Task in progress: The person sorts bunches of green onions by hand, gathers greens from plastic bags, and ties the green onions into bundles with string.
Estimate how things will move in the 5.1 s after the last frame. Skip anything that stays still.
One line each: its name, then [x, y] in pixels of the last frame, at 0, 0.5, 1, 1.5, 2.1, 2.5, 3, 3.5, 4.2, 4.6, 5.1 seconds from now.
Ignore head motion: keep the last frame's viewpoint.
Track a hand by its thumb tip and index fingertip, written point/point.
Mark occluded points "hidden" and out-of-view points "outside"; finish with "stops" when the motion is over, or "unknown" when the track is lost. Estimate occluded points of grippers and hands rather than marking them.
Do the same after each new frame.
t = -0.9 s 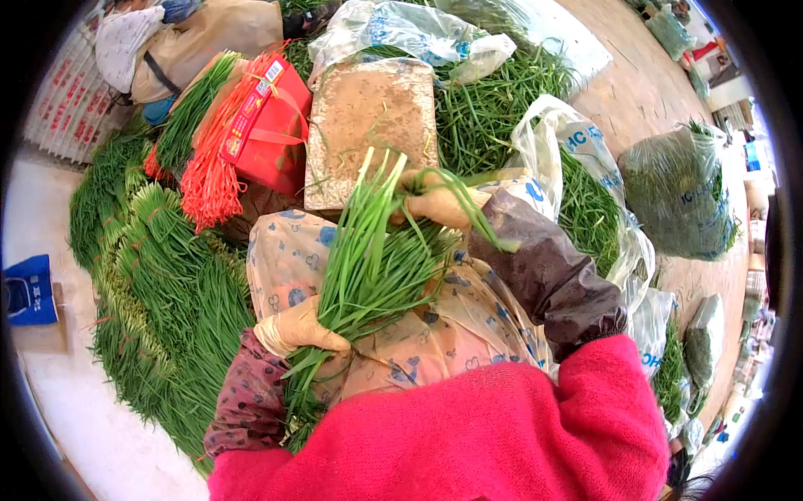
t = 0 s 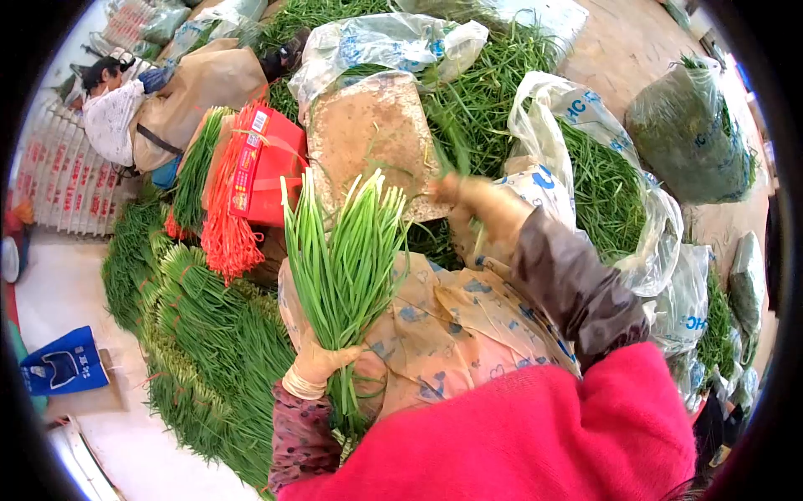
bunch of green onions: [341, 278] [344, 286] [390, 274] [409, 305] [419, 303] [421, 303] [407, 300] [404, 302] [412, 299] [414, 299] [422, 300]
left hand: [362, 349]/[344, 302] [356, 364]/[350, 322] [369, 352]/[356, 302] [379, 351]/[352, 268] [422, 341]/[416, 311] [428, 343]/[421, 312] [415, 338]/[400, 311] [417, 339]/[393, 310] [426, 339]/[398, 302] [426, 338]/[401, 305] [426, 339]/[411, 308]
right hand: [447, 181]/[435, 191] [443, 168]/[437, 162] [424, 200]/[394, 217] [436, 191]/[387, 214] [469, 219]/[443, 199] [447, 239]/[429, 233] [445, 253]/[448, 229] [470, 203]/[468, 197] [469, 165]/[475, 162] [497, 70]/[513, 53] [412, 187]/[412, 180]

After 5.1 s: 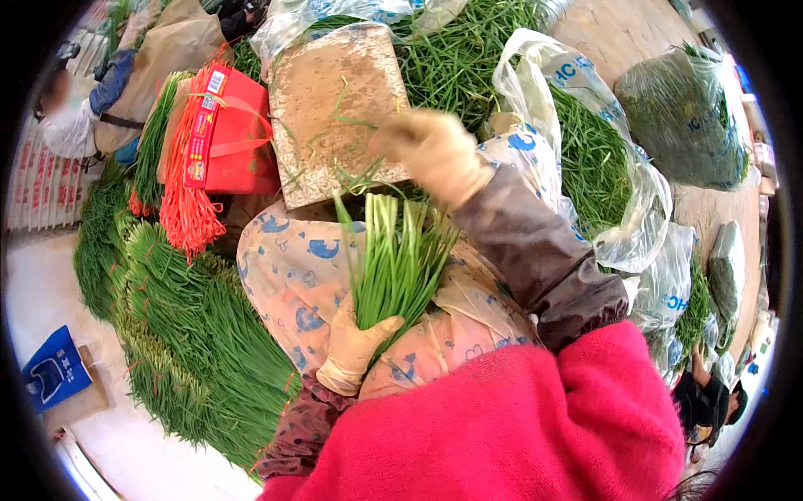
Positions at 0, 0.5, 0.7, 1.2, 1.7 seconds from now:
left hand: [398, 318]/[381, 282] [378, 318]/[373, 292] [379, 319]/[374, 292] [377, 317]/[373, 291] [373, 318]/[367, 293]
right hand: [380, 146]/[381, 138] [424, 243]/[411, 214] [422, 222]/[413, 210] [423, 218]/[430, 206] [469, 82]/[474, 73]

